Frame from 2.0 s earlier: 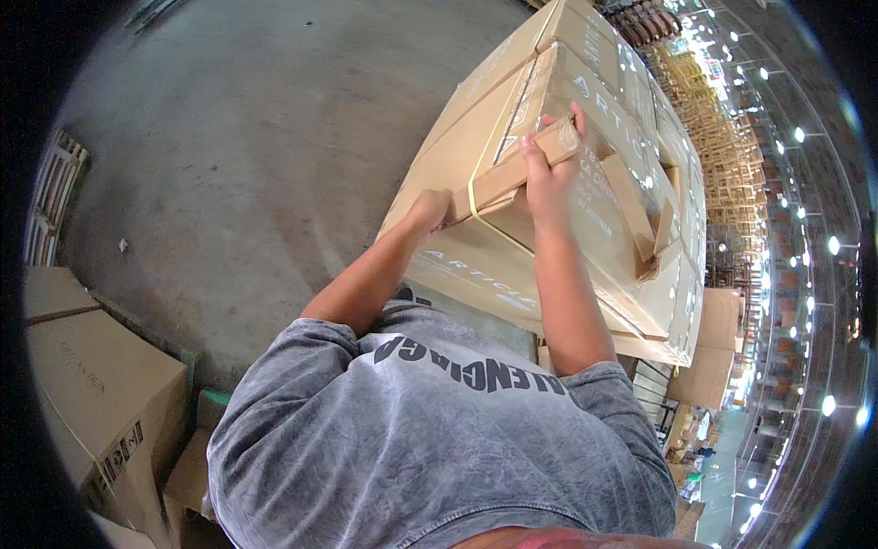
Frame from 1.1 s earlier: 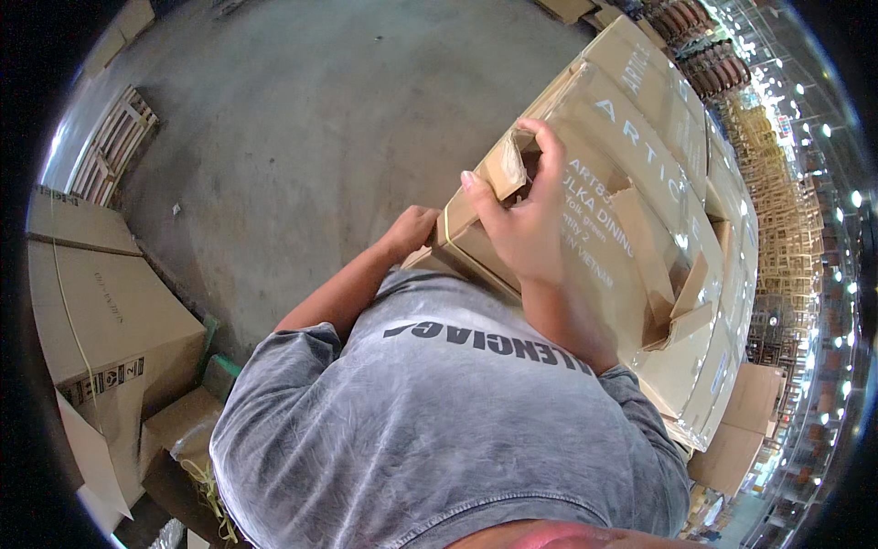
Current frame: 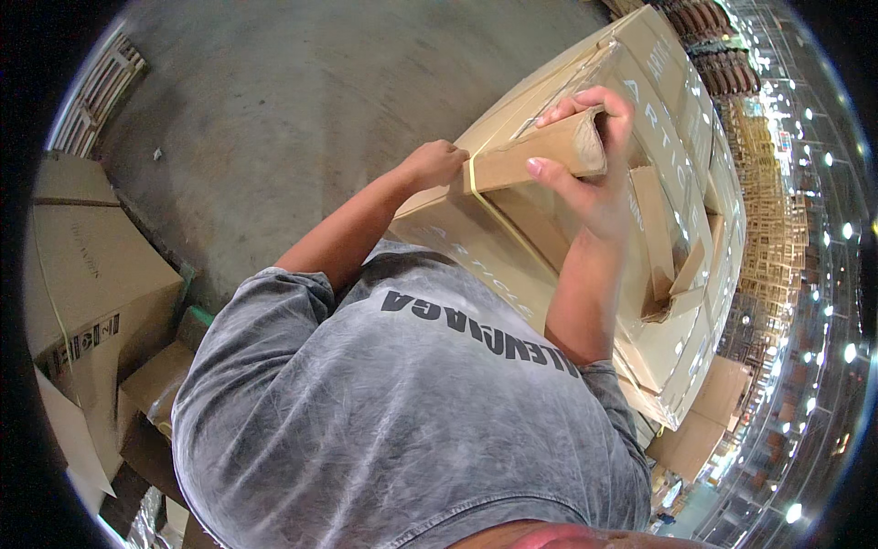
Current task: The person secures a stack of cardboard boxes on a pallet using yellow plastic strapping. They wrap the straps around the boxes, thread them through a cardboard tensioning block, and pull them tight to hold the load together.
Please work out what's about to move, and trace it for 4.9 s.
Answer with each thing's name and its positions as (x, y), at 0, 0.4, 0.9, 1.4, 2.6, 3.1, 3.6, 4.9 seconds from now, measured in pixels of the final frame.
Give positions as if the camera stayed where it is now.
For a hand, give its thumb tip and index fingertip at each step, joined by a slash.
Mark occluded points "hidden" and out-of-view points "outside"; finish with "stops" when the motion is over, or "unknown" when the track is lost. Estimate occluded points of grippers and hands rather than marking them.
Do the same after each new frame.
cardboard corner protector: (528, 158) (528, 162) (530, 161) (530, 159) (542, 171) (552, 158) (509, 148) (540, 157)
cardboard corner protector: (650, 226) (650, 226) (650, 226) (650, 226) (650, 226) (650, 226) (650, 226) (663, 188)
left hand: (465, 156)/(461, 170) (493, 132)/(498, 149) (491, 123)/(499, 138) (489, 142)/(493, 161) (490, 214)/(487, 154) (487, 207)/(486, 157) (464, 207)/(460, 173) (415, 169)/(432, 137)
right hand: (534, 162)/(578, 94) (530, 168)/(578, 98) (544, 162)/(601, 98) (547, 166)/(585, 85) (522, 184)/(543, 119) (525, 160)/(549, 89) (498, 168)/(520, 111) (680, 194)/(691, 203)

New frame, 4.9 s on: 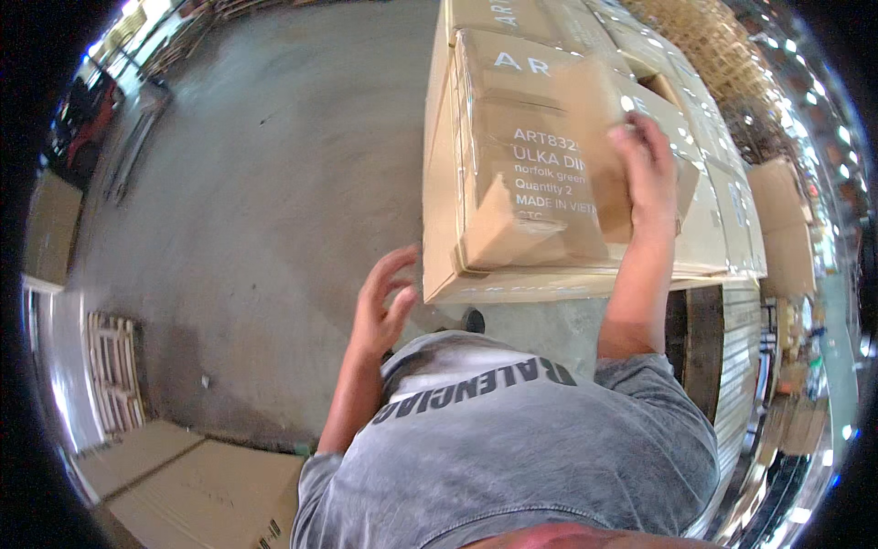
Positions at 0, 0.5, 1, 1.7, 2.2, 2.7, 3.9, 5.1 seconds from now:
cardboard corner protector: (598, 137) outside outside (198, 18) outside outside outside outside
left hand: (417, 290)/(407, 250) (224, 300)/(237, 289) (206, 232)/(212, 236) (186, 46)/(202, 35) outside outside outside outside

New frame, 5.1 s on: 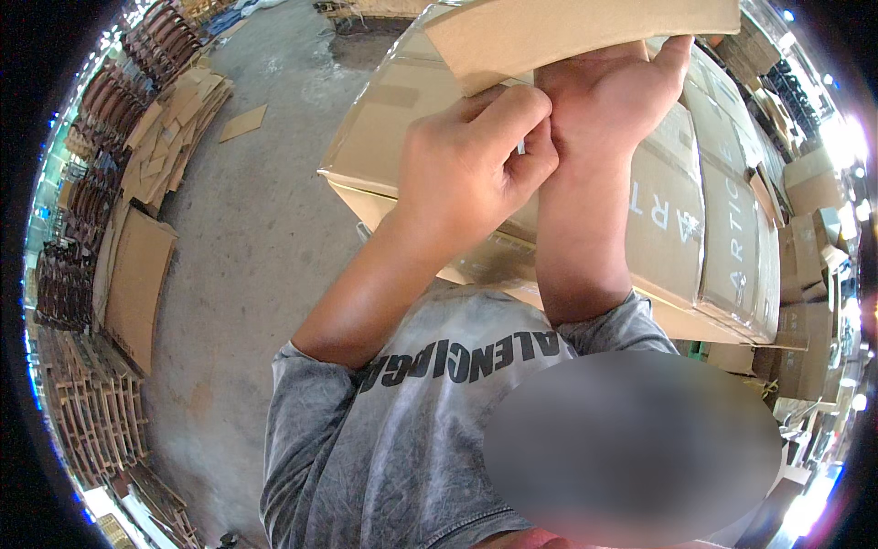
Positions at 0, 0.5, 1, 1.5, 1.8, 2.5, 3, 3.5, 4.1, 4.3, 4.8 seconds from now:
cardboard corner protector: (576, 30) (787, 61) hidden (719, 7) (763, 56) (767, 70) (766, 73) (769, 73) (803, 117) (808, 126) (795, 114)
left hand: (535, 129)/(537, 119) (660, 34)/(649, 12) unknown

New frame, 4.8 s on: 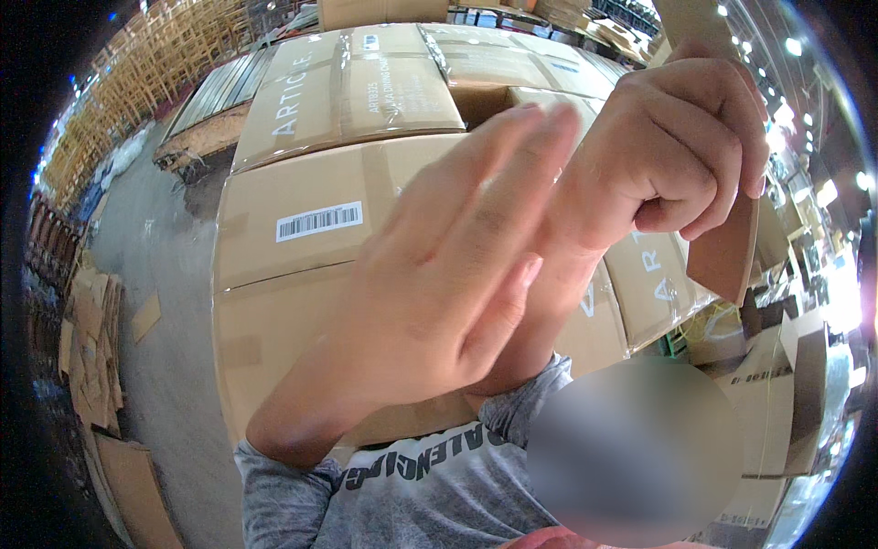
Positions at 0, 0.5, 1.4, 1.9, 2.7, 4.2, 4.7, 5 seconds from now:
cardboard corner protector: (720, 206) (709, 173) (691, 141) (609, 48) (271, 314) (150, 387) (143, 393) (144, 384)
yellow plastic strap: hidden hidden hidden hidden (288, 408) (265, 333) (260, 340) (270, 343)
left hand: (509, 248)/(549, 122) (492, 209)/(500, 149) (408, 124)/(433, 124) (351, 141)/(372, 128) (262, 384)/(269, 375) (259, 344)/(262, 335) (251, 346)/(255, 342) (261, 349)/(263, 342)
right hand: (753, 116)/(761, 132) (745, 108)/(745, 114) (673, 26)/(669, 30) (703, 55)/outside (319, 328)/(286, 282) (123, 367)/(97, 346) (119, 371)/(108, 360) (112, 355)/(105, 344)

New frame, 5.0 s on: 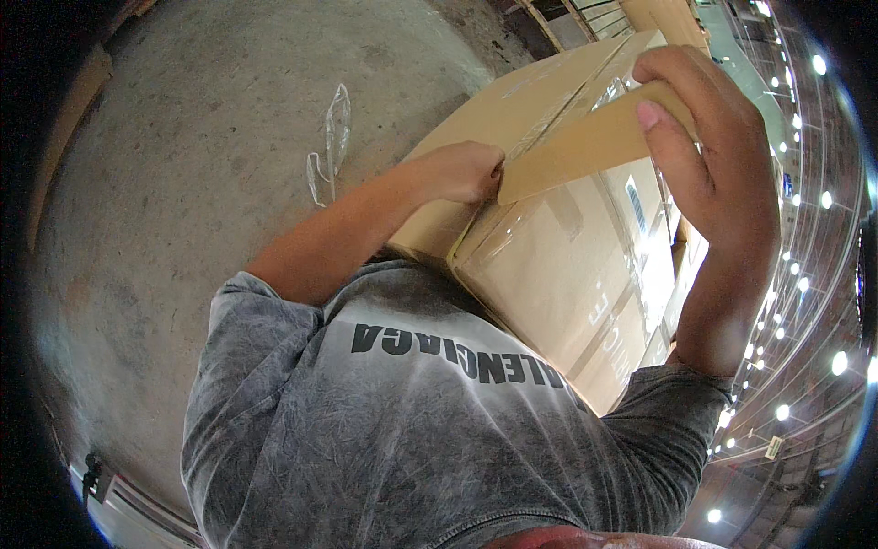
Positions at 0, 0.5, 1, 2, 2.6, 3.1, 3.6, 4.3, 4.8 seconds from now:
cardboard corner protector: (583, 145) (619, 145) (618, 141) (596, 155) (577, 143) (548, 166) (511, 173) (483, 208) (487, 217)
yellow plastic strap: (494, 185) (501, 191) (490, 186) (462, 180) (484, 178) (477, 192) stops
left hand: (497, 186)/(487, 175) (498, 198)/(496, 179) (495, 184)/(489, 191) (482, 176)/(478, 185) (489, 172)/(484, 185) (474, 145)/(466, 174) (483, 148)/(481, 165) (435, 173)/(428, 193) (448, 184)/(444, 191)
right hand: (654, 111)/(644, 71) (702, 118)/(698, 85) (690, 116)/(679, 76) (659, 143)/(667, 120) (631, 122)/(631, 94) (594, 158)/(598, 134) (540, 174)/(555, 156) (526, 224)/(535, 205) (516, 237)/(523, 218)

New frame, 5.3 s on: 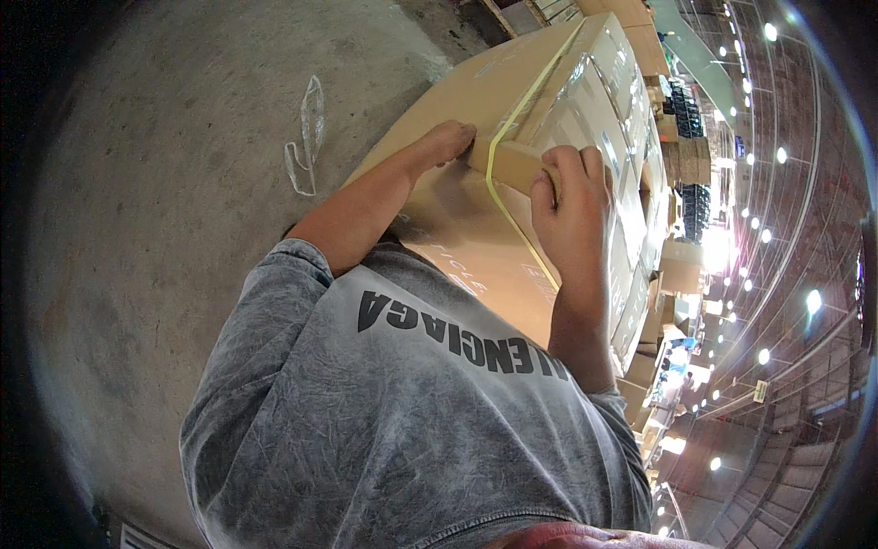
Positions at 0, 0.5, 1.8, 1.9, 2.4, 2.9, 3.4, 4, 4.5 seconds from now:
cardboard corner protector: (508, 162) (512, 167) (488, 178) (486, 173) (498, 181) (494, 166) (496, 183) (452, 162) (443, 130)
left hand: (476, 129)/(466, 149) (473, 118)/(462, 131) (438, 161)/(433, 181) (437, 157)/(430, 174) (475, 134)/(467, 144) (460, 131)/(457, 145) (441, 180)/(442, 159) (441, 206)/(443, 172) (435, 195)/(439, 156)
right hand: (545, 179)/(552, 165) (551, 194)/(562, 189) (540, 170)/(542, 163) (539, 174)/(541, 166) (537, 186)/(552, 170) (520, 171)/(545, 128) (525, 202)/(535, 154) (540, 184)/(565, 123) (614, 212)/(614, 201)

